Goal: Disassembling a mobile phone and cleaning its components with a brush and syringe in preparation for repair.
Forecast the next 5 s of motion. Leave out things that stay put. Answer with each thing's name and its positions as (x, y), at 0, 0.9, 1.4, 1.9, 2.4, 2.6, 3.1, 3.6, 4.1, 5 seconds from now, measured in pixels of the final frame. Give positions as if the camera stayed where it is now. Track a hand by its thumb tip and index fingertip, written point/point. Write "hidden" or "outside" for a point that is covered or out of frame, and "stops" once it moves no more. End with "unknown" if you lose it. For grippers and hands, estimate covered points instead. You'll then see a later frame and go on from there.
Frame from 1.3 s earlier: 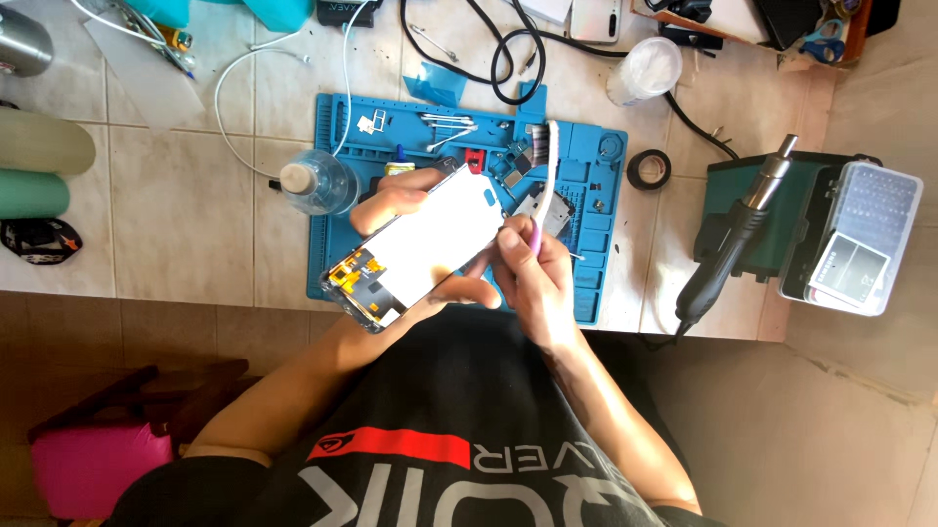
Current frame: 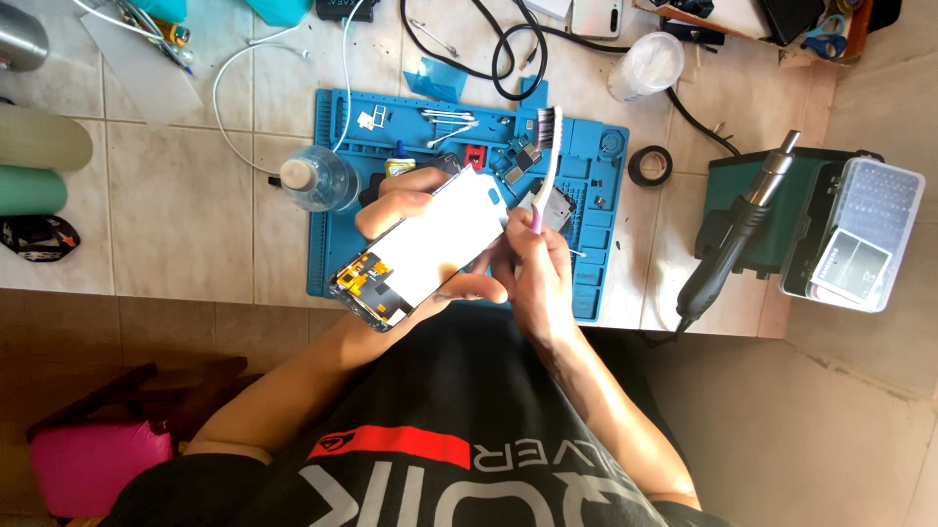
phone display panel with orange flex cable: (421, 246) (473, 239) (421, 200) (419, 205) (433, 189) (427, 196) (433, 206) (443, 214) stops
white and purple toothbrush: (548, 179) (545, 154) (545, 191) (488, 243) (494, 254) (497, 259) (511, 283) stops
syringe with green tip: hidden hidden (481, 280) (481, 280) (473, 280) (476, 277) (569, 228) (564, 220) (555, 219) (548, 222)
left hand: (505, 300)/(427, 191) (424, 192)/(515, 212) (359, 166)/(462, 172) (339, 171)/(463, 166) (364, 154)/(478, 146) (358, 157)/(472, 138) (377, 180)/(469, 162) (386, 194)/(469, 174) (392, 195)/(481, 176) (388, 189)/(470, 171)
right hand: (510, 230)/(496, 245) (517, 186)/(504, 209) (529, 227)/(530, 223) (482, 235)/(490, 220) (458, 262)/(486, 226) (464, 270)/(491, 225) (575, 211)/(580, 198) (563, 210)/(572, 205) (551, 208)/(564, 206) (556, 227)/(555, 219)

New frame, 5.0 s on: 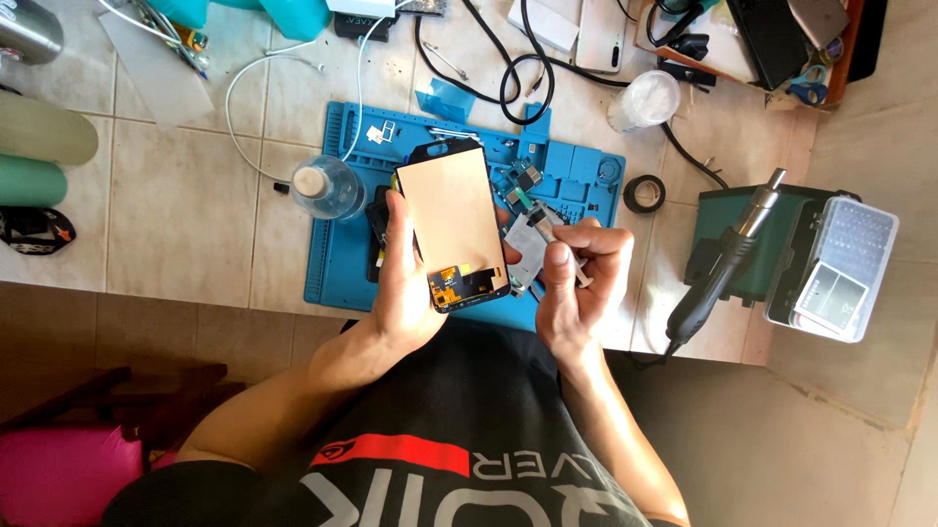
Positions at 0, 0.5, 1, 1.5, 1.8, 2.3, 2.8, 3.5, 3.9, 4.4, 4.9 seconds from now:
phone display panel with orange flex cable: (453, 225) (452, 227) (454, 227) (440, 210) (434, 200) (413, 176) (388, 163) (388, 160) stops
syringe with green tip: (553, 237) (547, 237) (542, 239) (540, 260) (540, 267) (543, 284) (545, 296) (539, 283) (510, 316) (524, 307) (525, 296)
left hand: (402, 198)/(479, 186) (401, 200)/(484, 191) (404, 199)/(485, 190) (378, 183)/(462, 163) (366, 176)/(452, 153) (341, 153)/(424, 130) (312, 145)/(400, 118) (310, 146)/(404, 111) (312, 149)/(405, 108) stops
right hand: (559, 242)/(558, 235) (554, 242)/(554, 234) (550, 242)/(550, 237) (542, 260)/(543, 255) (542, 269)/(543, 263) (541, 290)/(541, 283) (544, 302)/(544, 296) (544, 294)/(548, 296) (510, 326)/(514, 318) (522, 317)/(526, 312) (532, 310)/(535, 307)

